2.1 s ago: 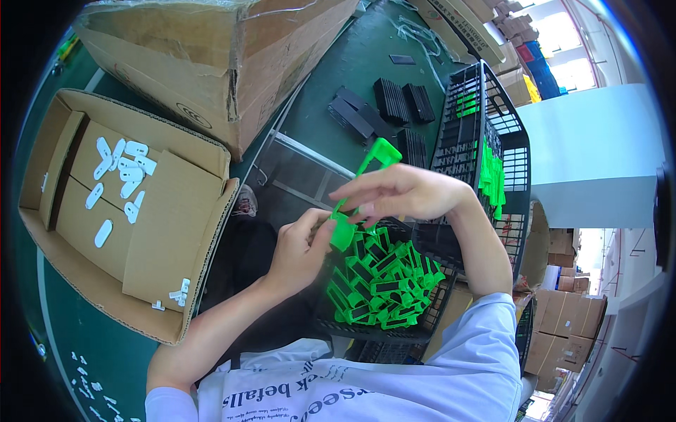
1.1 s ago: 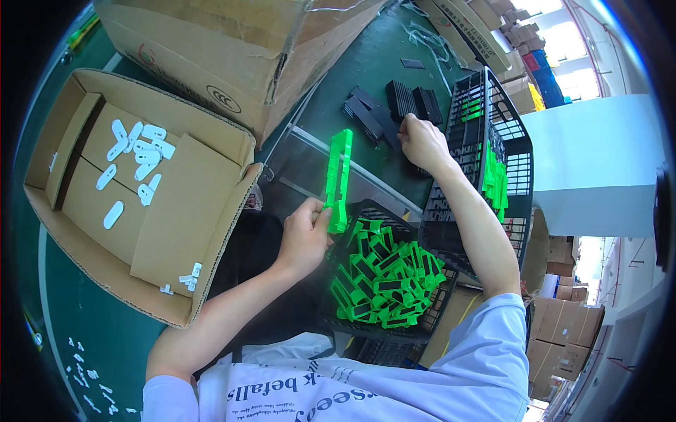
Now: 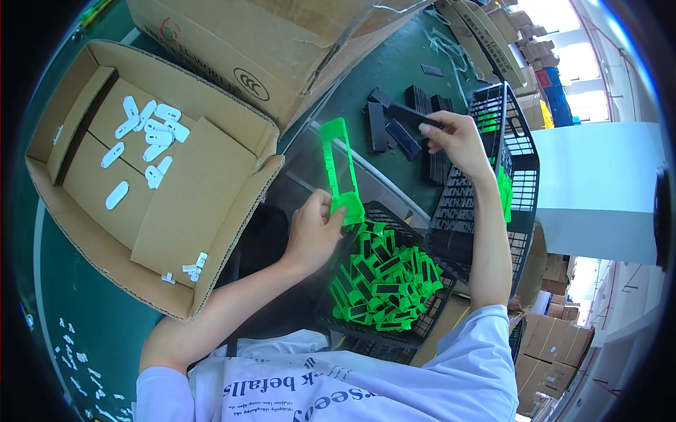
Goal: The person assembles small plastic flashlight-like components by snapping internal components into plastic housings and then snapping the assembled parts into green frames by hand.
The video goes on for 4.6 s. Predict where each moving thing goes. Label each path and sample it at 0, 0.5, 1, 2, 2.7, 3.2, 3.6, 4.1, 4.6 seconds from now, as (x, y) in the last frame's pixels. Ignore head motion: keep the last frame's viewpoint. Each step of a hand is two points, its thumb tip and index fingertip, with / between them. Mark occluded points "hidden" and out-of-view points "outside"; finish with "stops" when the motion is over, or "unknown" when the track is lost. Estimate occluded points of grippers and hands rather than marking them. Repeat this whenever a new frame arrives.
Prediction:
green plastic frame: (341, 172) (411, 230) (402, 206) (403, 230) (364, 200) (354, 183) (348, 183) (359, 180) (368, 187)
black rectangular panel: (410, 116) (393, 173) (380, 169) (390, 162) (374, 175) (365, 177) (355, 181) (361, 176) (371, 185)
left hand: (340, 204)/(336, 208) (354, 233)/(361, 222) (356, 223)/(358, 218) (350, 226)/(356, 222) (350, 205)/(347, 210) (343, 198)/(339, 204) (340, 196)/(335, 202) (343, 194)/(338, 200) (343, 198)/(341, 199)
right hand: (421, 132)/(422, 131) (402, 173)/(399, 168) (392, 173)/(389, 163) (401, 148)/(396, 157) (389, 159)/(395, 148) (381, 167)/(389, 155) (377, 174)/(380, 161) (389, 158)/(393, 144) (397, 175)/(406, 166)

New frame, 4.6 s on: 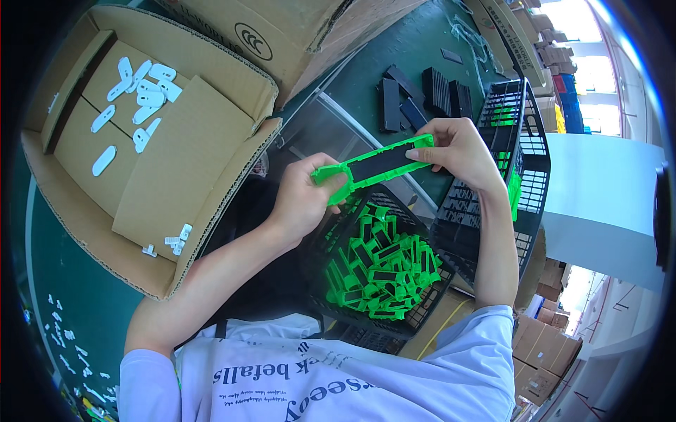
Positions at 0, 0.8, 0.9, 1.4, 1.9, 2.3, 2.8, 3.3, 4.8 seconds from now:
green plastic frame: (376, 167) (366, 169) (366, 166) (413, 140) hidden hidden hidden hidden hidden
black rectangular panel: (381, 162) (371, 166) (371, 163) (419, 136) hidden hidden hidden hidden hidden
green plastic frame: hidden hidden hidden hidden hidden hidden (511, 169) (414, 155) (362, 148)
black rectangular panel: (414, 115) (414, 115) (414, 115) (414, 115) (414, 115) (414, 115) (414, 115) (414, 115) (434, 111)
left hand: (348, 175)/(345, 176) (352, 174)/(329, 181) (351, 173)/(327, 179) (364, 175)/(354, 185) (338, 168)/(337, 185) (337, 177)/(336, 186) (341, 180)/(341, 187) (371, 209)/(361, 172) (343, 171)/(341, 179)
right hand: (409, 157)/(419, 148) (403, 161)/(418, 156) (404, 161)/(414, 152) (453, 118)/(446, 107) (521, 116)/(516, 116) (493, 169)/(494, 170) (512, 159)/(521, 162) (429, 127)/(416, 127) (439, 103)/(440, 95)

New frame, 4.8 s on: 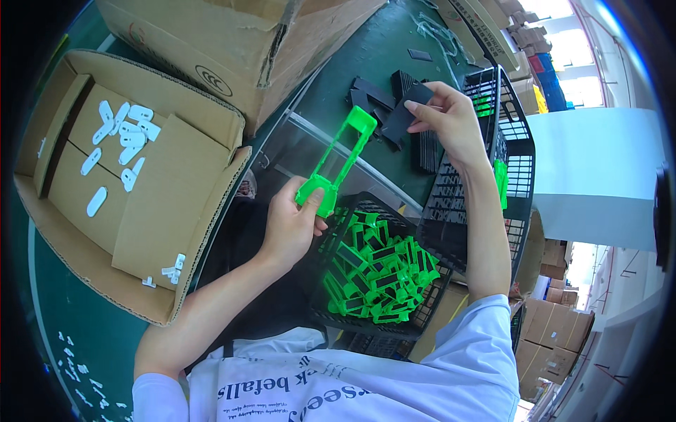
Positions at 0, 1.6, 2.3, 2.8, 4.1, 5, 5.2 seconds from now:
green plastic frame: (338, 160) (348, 164) (346, 164) (347, 163) (343, 164) (356, 174) (348, 179)
black rectangular panel: (406, 114) (366, 144) (365, 146) (365, 146) (347, 159) (360, 171) (351, 177)
left hand: (322, 186)/(322, 194) (331, 187)/(336, 196) (329, 184)/(335, 193) (329, 184)/(335, 193) (325, 186)/(329, 194) (327, 185)/(318, 188) (331, 186)/(309, 191)
right hand: (408, 106)/(409, 98) (376, 135)/(385, 117) (375, 134)/(388, 121) (374, 133)/(395, 129) (365, 144)/(372, 128) (388, 167)/(402, 158) (383, 171)/(403, 161)

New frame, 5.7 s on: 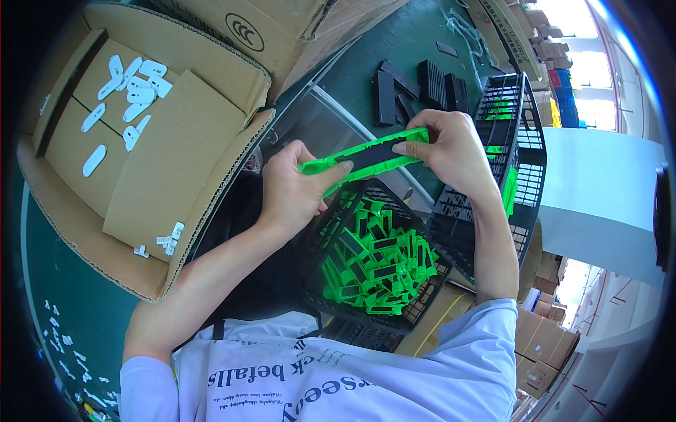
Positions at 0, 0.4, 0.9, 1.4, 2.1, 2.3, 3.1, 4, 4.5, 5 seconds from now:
green plastic frame: (365, 159) (365, 157) (370, 146) hidden hidden hidden hidden hidden hidden hidden
black rectangular panel: (371, 155) (371, 153) (375, 142) hidden hidden hidden hidden hidden hidden hidden
green plastic frame: hidden hidden hidden hidden hidden (509, 153) (472, 113) (376, 188) (374, 191) hidden
left hand: (350, 164)/(315, 170) (350, 164)/(315, 169) (352, 156)/(328, 164) (324, 149)/(321, 163) (327, 165)/(328, 173) (329, 166)/(330, 176) (336, 152)/(349, 166) (351, 185)/(351, 200) (350, 186)/(351, 201) unknown
right hand: (403, 152)/(416, 141) (401, 149)/(411, 135) (418, 118)/(411, 101) (467, 145)/(458, 142) (493, 146)/(493, 151) (516, 149)/(517, 160) (481, 137)/(479, 127) (412, 126)/(420, 114) (406, 132)/(418, 120) (407, 129)/(423, 121)

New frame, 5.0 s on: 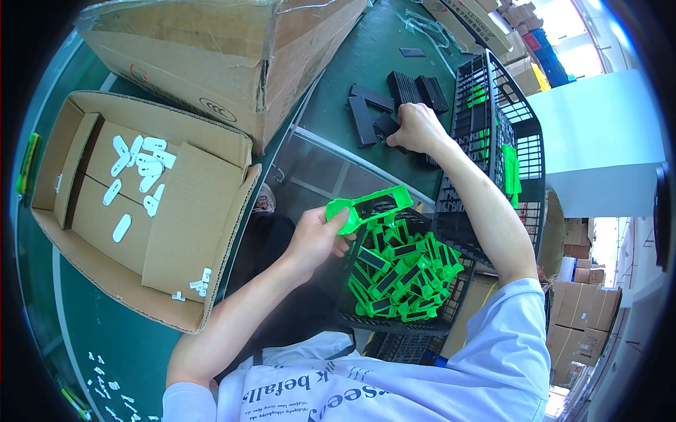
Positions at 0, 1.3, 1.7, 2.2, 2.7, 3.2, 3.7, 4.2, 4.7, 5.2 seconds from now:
green plastic frame: hidden (351, 166) (349, 166) (344, 165) (346, 169) (352, 170) (366, 183) (354, 183) (344, 176) (408, 208)
black rectangular panel: (388, 128) (363, 147) (355, 152) (351, 161) (351, 161) (357, 163) (370, 179) (356, 180) (347, 172) (409, 204)
right hand: (394, 141)/(407, 129) (369, 143)/(369, 127) (366, 143)/(371, 129) (365, 148)/(371, 136) (366, 146)/(373, 133) (376, 142)/(386, 130) (396, 167)/(406, 156) (385, 172)/(400, 153) (379, 164)/(384, 146) (415, 187)/(396, 178)

